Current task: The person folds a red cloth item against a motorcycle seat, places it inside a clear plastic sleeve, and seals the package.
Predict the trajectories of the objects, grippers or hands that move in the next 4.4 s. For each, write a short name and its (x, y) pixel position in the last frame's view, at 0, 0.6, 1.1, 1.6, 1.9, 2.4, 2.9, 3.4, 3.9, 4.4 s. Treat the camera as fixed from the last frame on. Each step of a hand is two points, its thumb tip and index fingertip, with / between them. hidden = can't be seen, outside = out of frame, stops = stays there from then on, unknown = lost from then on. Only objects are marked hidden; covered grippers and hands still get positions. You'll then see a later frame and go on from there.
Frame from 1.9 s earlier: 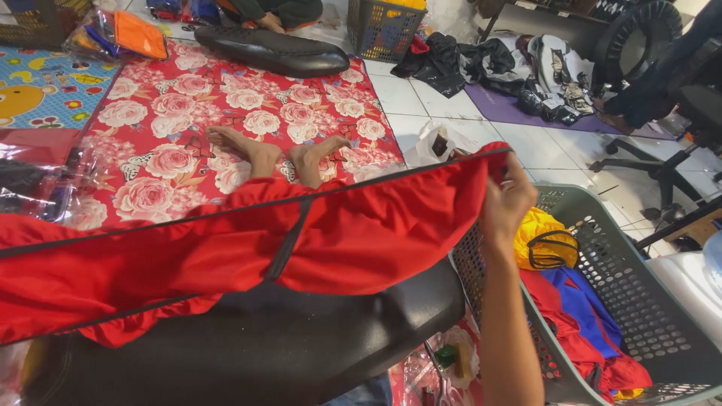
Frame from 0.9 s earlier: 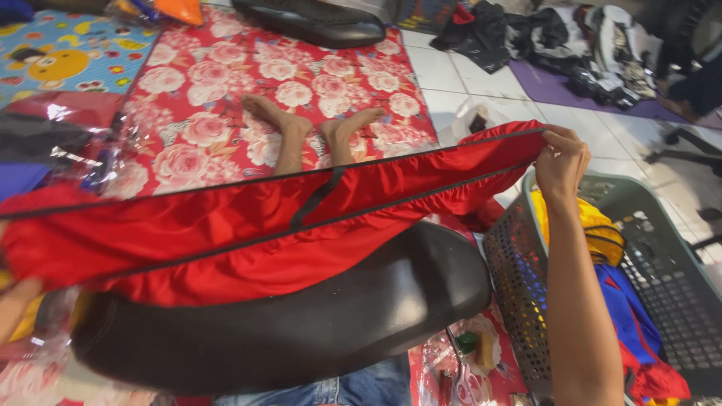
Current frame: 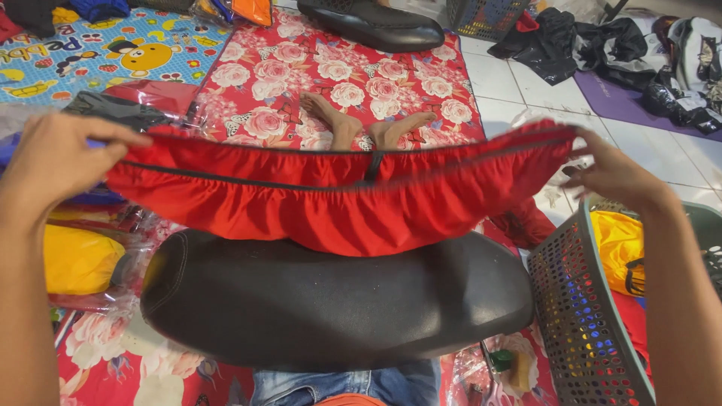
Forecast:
red cloth seat cover: (350, 203) (358, 142) (345, 186) (437, 60) (353, 163) (373, 201) (387, 222) (367, 245) (364, 244) (352, 246)
left hand: (121, 145)/(144, 140) (118, 120)/(143, 104) (97, 118)/(125, 116) (35, 52)/(39, 62) (182, 164)/(203, 158) (190, 183)/(211, 175) (161, 213)/(172, 222) (164, 288)/(146, 283) (170, 298)/(153, 300) (146, 301)/(164, 307)
right hand: (573, 177)/(558, 133) (582, 151)/(587, 124) (607, 162)/(571, 151) (648, 143)/(615, 127) (546, 205)/(524, 195) (544, 224)/(523, 211) (577, 276)/(566, 254) (543, 319)/(541, 310) (375, 286)/(365, 279) (360, 294)/(360, 292)

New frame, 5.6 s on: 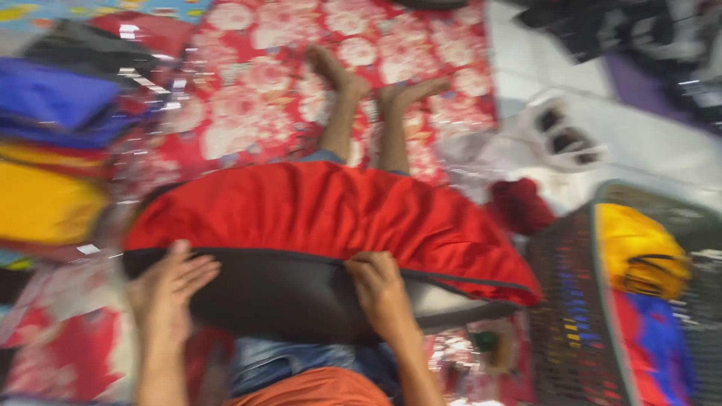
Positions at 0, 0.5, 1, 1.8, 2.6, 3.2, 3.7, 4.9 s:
red cloth seat cover: (344, 217) (342, 219) (363, 214) (354, 215) (329, 217) (332, 212) (329, 212) (345, 221)
left hand: (178, 246)/(188, 249) (173, 240)/(172, 249) (169, 231)/(171, 248) (163, 232)/(159, 242) (111, 204)/(92, 229) (118, 238)/(112, 243) (126, 242)/(116, 239) (121, 276)/(121, 280)
right hand: (351, 271)/(346, 263) (343, 271)/(341, 263) (346, 263)/(344, 259) (343, 268)/(348, 256) (476, 284)/(503, 303) (485, 279)/(510, 286) (466, 262)/(465, 261) (497, 306)/(497, 293)

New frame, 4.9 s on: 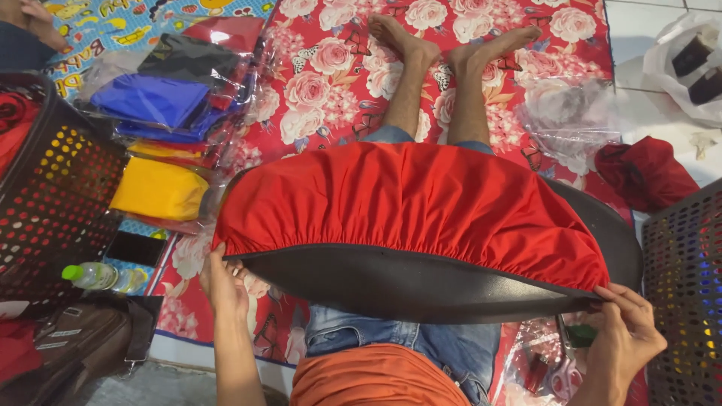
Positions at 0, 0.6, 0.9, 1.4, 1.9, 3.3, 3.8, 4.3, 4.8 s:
red cloth seat cover: (412, 201) (373, 206) (336, 205) (367, 164) (429, 204) (435, 211) (434, 201) (434, 203) (433, 208)
left hand: (223, 249)/(224, 252) (156, 256)/(154, 268) (89, 238)/(91, 259) (535, 226)/(506, 193) (359, 258)/(353, 235) (345, 153)/(345, 142) (358, 122)/(357, 127) (345, 140)/(358, 143) (316, 117)/(328, 107)
right hand: (603, 303)/(603, 288) (572, 270)/(597, 279) (549, 252)/(572, 255) (464, 192)/(507, 160) (524, 248)/(550, 230) (548, 269)/(571, 253) (550, 270)/(570, 253) (548, 268)/(568, 253) (551, 270)/(573, 256)

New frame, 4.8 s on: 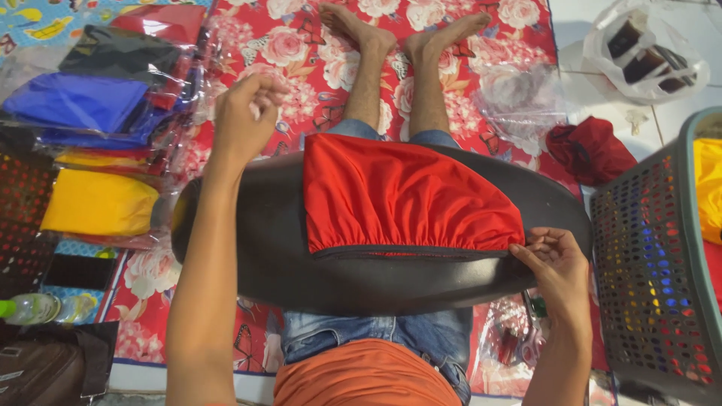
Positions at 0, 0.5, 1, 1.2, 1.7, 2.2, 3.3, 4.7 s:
red cloth seat cover: (400, 197) (401, 198) (393, 199) (384, 199) (408, 193) (390, 196) (392, 203) (409, 222)
left hand: (272, 110)/(285, 100) (331, 250)/(316, 258) (326, 256)/(322, 258) (325, 253)/(325, 258) (316, 256)/(320, 261) (310, 258)/(314, 260) (318, 257)/(320, 264) (341, 147)/(330, 132)
right hand: (515, 247)/(534, 233) (517, 247)/(524, 236) (513, 237)/(525, 217) (405, 173)/(403, 153) (300, 143)/(311, 143) (287, 126)/(308, 128) (521, 243)/(517, 250) (373, 349)/(379, 349)

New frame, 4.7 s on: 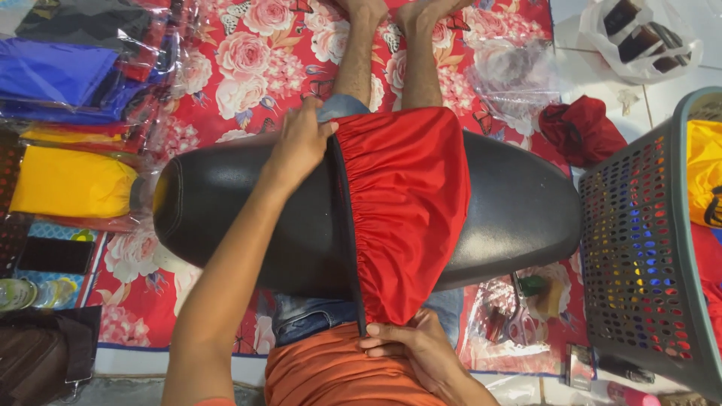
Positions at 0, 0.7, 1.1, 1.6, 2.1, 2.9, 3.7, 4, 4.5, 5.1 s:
left hand: (333, 125)/(321, 108) (343, 213)/(334, 229) (346, 222)/(329, 217) (323, 305)/(360, 284) (349, 294)/(357, 287) (357, 238)/(342, 256) (358, 213)/(344, 220) (374, 220)/(376, 213) (372, 248)/(383, 219) (369, 234)/(382, 220)
right hand: (368, 331)/(373, 331) (360, 334)/(365, 333) (363, 327)/(368, 337) (370, 326)/(377, 345) (404, 322)/(422, 308) (413, 254)/(410, 244) (405, 228)/(401, 220) (404, 228)/(401, 219) (402, 225)/(406, 215) (542, 247)/(549, 241)

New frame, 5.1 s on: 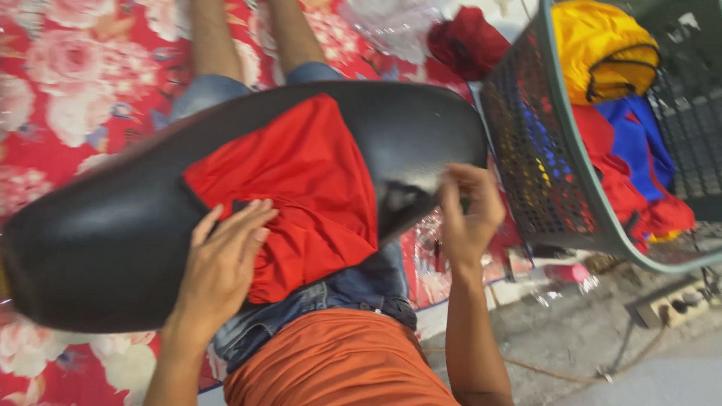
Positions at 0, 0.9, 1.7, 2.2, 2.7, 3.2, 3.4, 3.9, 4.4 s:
red cloth seat cover: (296, 197) (310, 200) (310, 197) (308, 204) (308, 205) (313, 201) stops
small green sponge: (463, 208) (473, 202) (340, 117) (280, 141) (287, 132) (292, 116) (283, 137) (329, 93) (498, 190)
left hand: (265, 231)/(277, 210) (298, 158)/(274, 136) (302, 164)/(268, 137) (300, 168)/(267, 138) (299, 167)/(262, 139) stops
right hand: (446, 179)/(450, 172) (478, 203)/(479, 197) (336, 128)/(334, 119) (292, 144)/(274, 146) (297, 142)/(281, 135) (302, 126)/(283, 119) (298, 142)/(282, 139) (337, 99)/(325, 88) (501, 195)/(514, 193)

